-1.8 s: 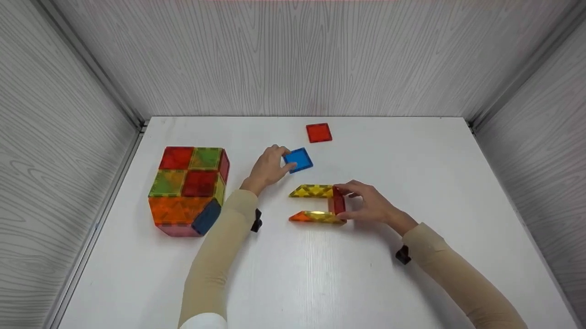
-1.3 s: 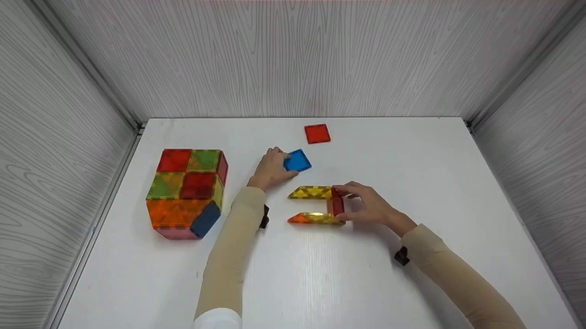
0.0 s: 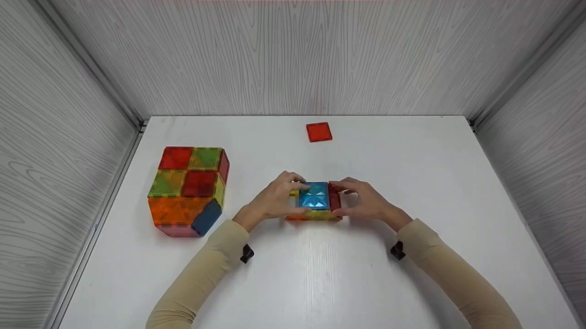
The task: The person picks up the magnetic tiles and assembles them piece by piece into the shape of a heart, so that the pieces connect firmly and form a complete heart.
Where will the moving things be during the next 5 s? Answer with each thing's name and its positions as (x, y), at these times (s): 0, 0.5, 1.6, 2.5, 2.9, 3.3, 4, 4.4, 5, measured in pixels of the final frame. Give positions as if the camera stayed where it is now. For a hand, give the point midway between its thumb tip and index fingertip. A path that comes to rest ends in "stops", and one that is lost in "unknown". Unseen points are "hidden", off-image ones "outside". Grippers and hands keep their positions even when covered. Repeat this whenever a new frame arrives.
red square magnetic tile: (319, 132) (319, 132) (349, 159) (363, 178) (365, 181) (346, 186) (334, 200) (313, 198) (287, 200)
left hand: (307, 195) (303, 194) (303, 194) (303, 194) (304, 193) (326, 186) (327, 196) (313, 196) (287, 196)
right hand: (326, 193) (325, 161) (341, 172) (360, 176) (364, 181) (346, 188) (340, 196) (331, 193) (324, 194)

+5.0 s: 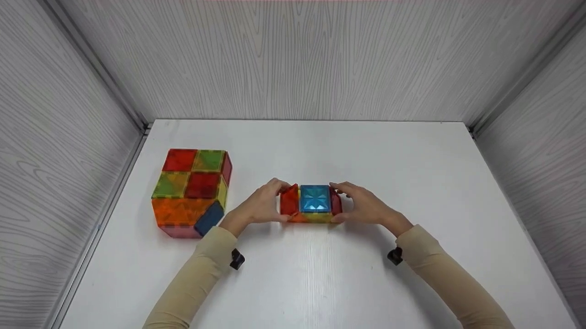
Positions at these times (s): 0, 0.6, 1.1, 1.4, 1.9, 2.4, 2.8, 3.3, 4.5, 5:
blue square magnetic tile: (315, 198) (316, 200) (318, 211) (318, 217) (321, 223) (328, 218) (335, 216) (334, 216) (338, 209) (336, 204)
red square magnetic tile: (289, 202) (293, 203) (293, 212) (293, 214) (296, 218) (300, 217) (311, 227) (309, 226) (318, 222) (316, 217)
yellow trapezoid magnetic tile assembly: (315, 208) (316, 206) (316, 209) (317, 213) (320, 213) (320, 206) (323, 208) (321, 207) (324, 202) (322, 197)
large multicolored magnetic tile box: (191, 192) (191, 192) (191, 192) (191, 192) (191, 192) (191, 192) (191, 192) (191, 192) (199, 192) (222, 191)
left hand: (289, 199) (293, 200) (293, 207) (294, 209) (299, 201) (302, 203) (302, 209) (232, 180) (182, 176) (206, 176)
right hand: (326, 198) (327, 198) (327, 195) (322, 197) (324, 202) (330, 198) (324, 210) (320, 210) (328, 203) (325, 197)

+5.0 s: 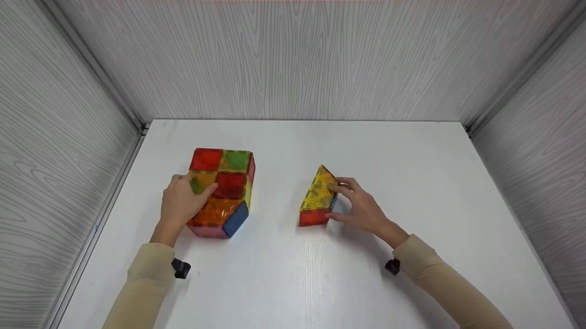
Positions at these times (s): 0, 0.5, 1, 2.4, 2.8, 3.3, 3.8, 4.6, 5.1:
blue square magnetic tile: (333, 203) (328, 196) (325, 194) hidden hidden hidden hidden hidden hidden
red square magnetic tile: (314, 217) (310, 212) (307, 210) (324, 193) (324, 195) hidden hidden hidden hidden
yellow trapezoid magnetic tile assembly: (319, 196) (313, 192) (311, 190) (317, 173) (318, 174) (312, 160) (306, 154) (289, 151) (288, 150)
large multicolored magnetic tile box: (220, 191) (245, 191) (265, 190) (277, 193) (277, 193) (285, 189) (289, 188) (302, 189) (303, 189)
left hand: (204, 176) (229, 176) (250, 176) (259, 158) (262, 156) (255, 169) (262, 171) (273, 197) (273, 176)
right hand: (323, 197) (317, 191) (314, 189) (290, 213) (279, 216) (309, 206) (303, 215) (338, 189) (314, 200)

